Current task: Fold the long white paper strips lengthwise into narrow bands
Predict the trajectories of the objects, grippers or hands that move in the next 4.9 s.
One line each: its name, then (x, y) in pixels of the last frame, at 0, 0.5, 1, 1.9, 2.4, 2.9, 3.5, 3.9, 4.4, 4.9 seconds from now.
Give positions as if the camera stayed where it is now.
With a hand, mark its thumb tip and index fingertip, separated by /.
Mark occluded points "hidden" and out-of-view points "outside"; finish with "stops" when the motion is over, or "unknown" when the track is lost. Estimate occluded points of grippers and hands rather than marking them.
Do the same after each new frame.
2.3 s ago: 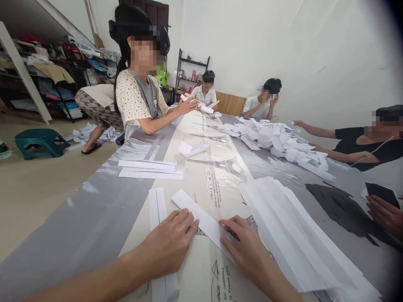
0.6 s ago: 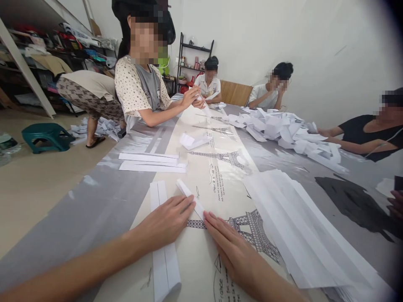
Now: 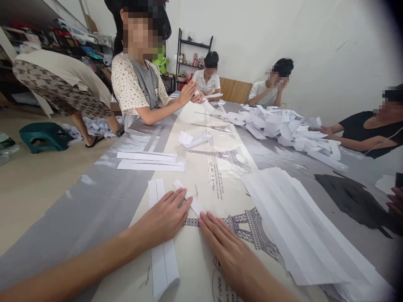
long white paper strip: (198, 211) (197, 213) (199, 223) (197, 234) (197, 235) (197, 235) (196, 235) (198, 238) (196, 239) (191, 232)
left hand: (187, 212)/(193, 200) (178, 204)/(188, 204) (182, 205)/(186, 207) (180, 207)/(187, 208) (188, 213)/(183, 210) (188, 212)/(185, 202) (189, 213)/(185, 197) (187, 214)/(187, 192) (191, 216)/(187, 191) (186, 208)/(185, 186)
right hand: (229, 246)/(202, 222) (226, 247)/(200, 223) (208, 231)/(195, 216) (203, 243)/(189, 225) (204, 245)/(188, 224) (203, 244)/(188, 224) (203, 244)/(188, 223) (201, 259)/(189, 231) (201, 265)/(188, 233) (205, 292)/(191, 247)

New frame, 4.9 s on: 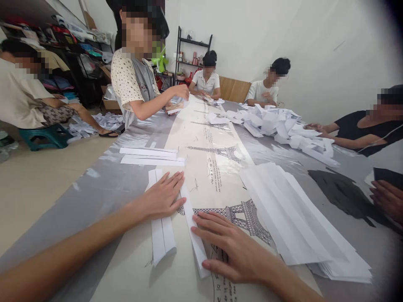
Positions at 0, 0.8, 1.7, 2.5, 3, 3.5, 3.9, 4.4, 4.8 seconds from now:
long white paper strip: (191, 220) (187, 210) (192, 206) (194, 210) (194, 210) (197, 212) stops
left hand: (186, 200)/(186, 180) (185, 198)/(176, 176) (186, 202)/(183, 184) (183, 204)/(192, 207) (182, 209)/(188, 210) (177, 213)/(189, 210) (179, 207)/(189, 208) (182, 210)/(188, 211) (180, 214)/(194, 211)
right hand: (204, 268)/(191, 231) (205, 258)/(195, 231) (219, 236)/(201, 226) (211, 223)/(201, 227) (211, 231)/(203, 227) (211, 234)/(206, 234) (209, 229)/(199, 226) (210, 229)/(196, 228) (214, 229)/(196, 226)

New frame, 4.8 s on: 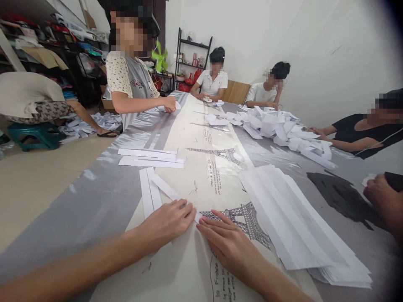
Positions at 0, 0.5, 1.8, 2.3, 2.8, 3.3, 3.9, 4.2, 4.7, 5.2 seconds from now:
long white paper strip: (197, 216) (198, 218) (199, 220) (201, 221) (200, 220) (196, 218) (194, 217) (194, 225) (194, 227) (195, 230)
left hand: (179, 217)/(193, 214) (181, 219)/(189, 217) (178, 217)/(192, 215) (175, 218)/(194, 213) (180, 218)/(190, 217) (185, 220)/(192, 217) (186, 220)/(190, 223) (188, 220)/(195, 226) (189, 206)/(192, 190) (190, 206)/(194, 191)
right hand: (213, 233)/(195, 230) (212, 228)/(200, 220) (243, 268)/(224, 246) (227, 245)/(216, 238) (234, 245)/(221, 243) (209, 225)/(199, 225) (202, 213)/(190, 208) (200, 214)/(187, 203) (196, 218)/(188, 203) (194, 223)/(188, 202)

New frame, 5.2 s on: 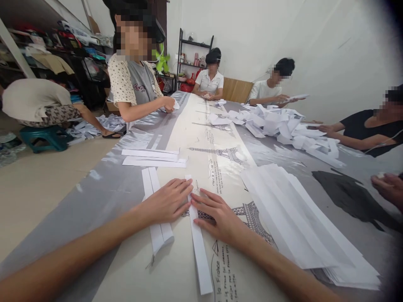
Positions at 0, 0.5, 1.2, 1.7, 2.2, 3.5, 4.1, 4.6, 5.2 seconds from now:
long white paper strip: (196, 228) (197, 230) (196, 227) (196, 228) (196, 228) (203, 225) (214, 204) (202, 216) (196, 223)
creased white paper band: (156, 209) (156, 209) (156, 209) (156, 209) (156, 209) (156, 209) (159, 207) (175, 219) (176, 222)
left hand: (192, 204)/(196, 190) (192, 205)/(198, 189) (191, 205)/(198, 189) (190, 205)/(196, 186) (191, 204)/(193, 184) (193, 204)/(189, 190) (167, 186)/(165, 186) (185, 206)/(187, 192) (186, 207)/(188, 191)
right hand: (196, 221)/(189, 201) (198, 266)/(193, 203) (203, 291)/(193, 213) (204, 286)/(191, 214) (202, 288)/(190, 213) (199, 229)/(198, 209) (212, 208)/(221, 212) (204, 214)/(198, 204) (194, 228)/(185, 206)

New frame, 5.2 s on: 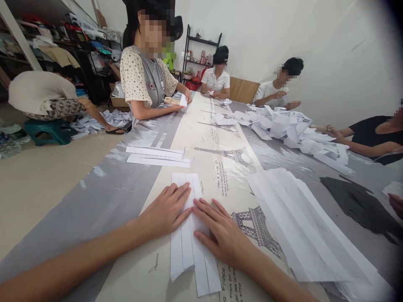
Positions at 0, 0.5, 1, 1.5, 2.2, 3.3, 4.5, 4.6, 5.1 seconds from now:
long white paper strip: (201, 226) (201, 224) (201, 224) (198, 216) stops
creased white paper band: (181, 225) (182, 224) (182, 224) (180, 213) stops
left hand: (191, 209)/(193, 192) (191, 208)/(193, 193) (192, 218)/(194, 194) (190, 209)/(193, 184) stops
right hand: (199, 231)/(190, 208) (198, 229)/(190, 206) (197, 228)/(190, 207) (193, 273)/(189, 245) (204, 264)/(192, 263) (195, 253)/(188, 250) (195, 260)/(188, 261) (194, 261)/(187, 262) (198, 257)/(193, 268)

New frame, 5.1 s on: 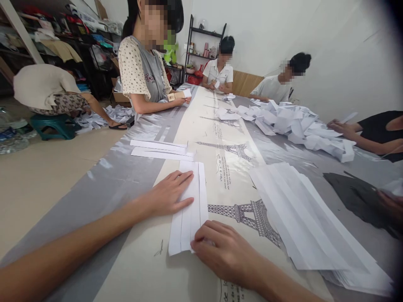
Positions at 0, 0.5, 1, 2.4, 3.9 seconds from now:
right hand: (200, 243)/(196, 253) (200, 247)/(196, 255) (198, 248)/(195, 254) (196, 240)/(195, 245) (197, 238)/(194, 243)

